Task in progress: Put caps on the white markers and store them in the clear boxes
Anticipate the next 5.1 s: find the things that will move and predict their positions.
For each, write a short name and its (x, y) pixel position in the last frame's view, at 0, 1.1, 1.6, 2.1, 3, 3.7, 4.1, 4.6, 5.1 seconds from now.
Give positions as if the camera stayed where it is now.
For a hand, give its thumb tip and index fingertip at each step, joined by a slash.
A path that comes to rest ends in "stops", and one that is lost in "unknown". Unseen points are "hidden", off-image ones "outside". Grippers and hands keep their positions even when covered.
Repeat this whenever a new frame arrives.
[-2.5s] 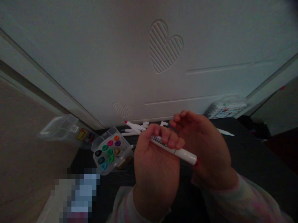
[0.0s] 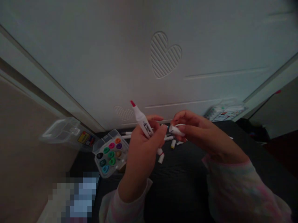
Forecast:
white marker with pink-red tip: (147, 129) (158, 136) (158, 133) (154, 133) (155, 133) (184, 108) (178, 125) (173, 131) (172, 132)
white cap with pink-red end: (176, 130) hidden hidden hidden (87, 121) (123, 118) (122, 118) (122, 119) (127, 120)
left hand: (166, 125)/(163, 119) (169, 124)/(170, 126) (171, 123)/(176, 126) (162, 119)/(168, 120) (86, 119)/(90, 119) (125, 116)/(126, 118) (121, 116)/(123, 120) (118, 115)/(121, 119) (126, 116)/(124, 119)
right hand: (177, 128)/(175, 123) (173, 139)/(175, 128) (189, 123)/(185, 116) (171, 129)/(166, 117) (164, 141)/(158, 138) (194, 119)/(188, 109) (187, 132)/(181, 125) (180, 137)/(172, 130) (179, 138)/(172, 131)

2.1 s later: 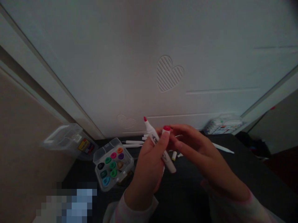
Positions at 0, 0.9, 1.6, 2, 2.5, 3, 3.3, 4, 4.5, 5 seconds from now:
white marker with pink-red tip: (158, 145) (158, 144) (188, 122) (182, 138) (176, 144) (175, 144) (175, 145) (177, 144) (182, 148) (178, 156)
white cap with pink-red end: (166, 133) (98, 132) (135, 130) (133, 131) (132, 132) (137, 133) (141, 135) (147, 135) (153, 144) (152, 156)
left hand: (166, 131)/(172, 133) (97, 129)/(101, 130) (131, 126)/(132, 129) (127, 126)/(130, 130) (125, 126)/(127, 129) (133, 128)/(130, 130) (140, 128)/(135, 130) (146, 131)/(139, 129) (140, 133)/(150, 140) (167, 147)/(171, 162)
right hand: (175, 142)/(169, 129) (167, 154)/(161, 150) (197, 134)/(191, 123) (190, 146)/(184, 139) (183, 151)/(176, 142) (182, 152)/(176, 144) (184, 149)/(177, 144) (185, 146)/(179, 143) (190, 148)/(187, 147) (190, 145)/(185, 149)

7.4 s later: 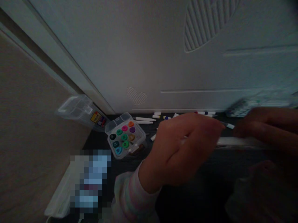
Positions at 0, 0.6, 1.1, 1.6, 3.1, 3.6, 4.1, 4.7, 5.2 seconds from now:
white marker with pink-red tip: (230, 142) (228, 142) (226, 144) (226, 142) hidden (285, 136) (212, 160) (191, 153) (189, 156)
white cap with pink-red end: hidden hidden hidden (206, 142) hidden (198, 154) (196, 175) hidden hidden
clear plastic box of colored markers: (125, 138) (125, 138) (125, 138) (125, 138) (126, 137) (166, 151) (170, 153) (175, 156) (175, 157)
right hand: (238, 126)/(237, 140) (243, 126)/(254, 150) (235, 132)/(251, 151) (235, 125)/(249, 148) unknown

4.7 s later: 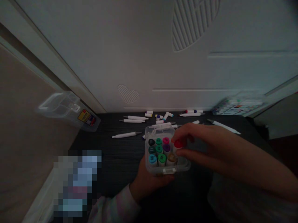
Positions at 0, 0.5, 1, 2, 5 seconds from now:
white marker with pink-red tip: (178, 147) (176, 150) (162, 142) (135, 122) (146, 131)
clear plastic box of colored markers: (165, 153) (165, 153) (153, 147) (126, 132) (134, 134)
white cap with dark red end: (189, 111) (189, 111) (189, 111) hidden (201, 102)
left hand: (175, 176)/(169, 152) (175, 178)/(170, 155) (165, 167)/(159, 155) (142, 143)/(135, 137) (144, 147)/(136, 137)
right hand: (182, 151)/(175, 147) (183, 148)/(176, 149) (216, 97)/(212, 100) (184, 114)/(185, 112) (201, 98)/(201, 97)

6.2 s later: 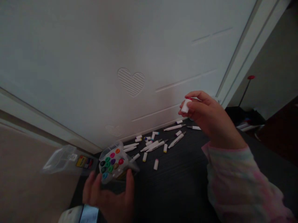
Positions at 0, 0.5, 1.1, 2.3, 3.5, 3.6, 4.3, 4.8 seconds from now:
white marker with pink-red tip: (121, 162) (118, 163) (107, 166) stops
clear plastic box of colored markers: (115, 164) (112, 167) (101, 172) stops
white cap with dark red end: (186, 106) (178, 109) hidden (175, 124) (167, 168) (167, 168) (167, 165) (167, 163)
white marker with dark red tip: (174, 128) (174, 128) (174, 128) (163, 131) (150, 179) (150, 177) (154, 180) (157, 184)
left hand: (129, 172)/(99, 173) (126, 170)/(120, 167) (118, 172)/(112, 172) (115, 190)/(86, 209) (149, 168)/(152, 168) (147, 167)/(150, 167) (154, 174)/(156, 171) (158, 179)/(159, 175)
right hand: (185, 103)/(186, 98) (178, 110)/(178, 104) (167, 119)/(168, 119) (162, 131)/(160, 127) (166, 164)/(161, 160) (166, 166)/(160, 160) (165, 159)/(161, 159) (165, 154)/(165, 159)

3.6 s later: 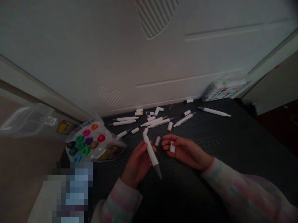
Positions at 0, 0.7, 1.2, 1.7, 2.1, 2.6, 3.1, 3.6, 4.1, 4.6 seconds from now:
white cap with dark red end: (172, 147) (173, 144) (174, 142) (171, 138) (171, 138) (174, 137) (174, 134) (173, 137) (170, 140) (170, 141)
white marker with dark red tip: (152, 155) (157, 158) (159, 162) (158, 163) (157, 161) (156, 158) (157, 160) stops
left hand: (150, 144)/(152, 144) (158, 152)/(158, 148) (163, 158)/(162, 153) (164, 160)/(162, 154) (162, 155)/(161, 151) (159, 150)/(160, 149) (163, 154)/(161, 152) (165, 157)/(163, 153) stops
right hand: (171, 145)/(165, 139) (171, 138)/(165, 137) (173, 133)/(172, 138) (172, 135)/(170, 135) (173, 136)/(168, 131) (173, 132)/(172, 133) (176, 130)/(173, 131) (175, 132)/(172, 133) (173, 136)/(170, 136) (172, 142)/(166, 137)

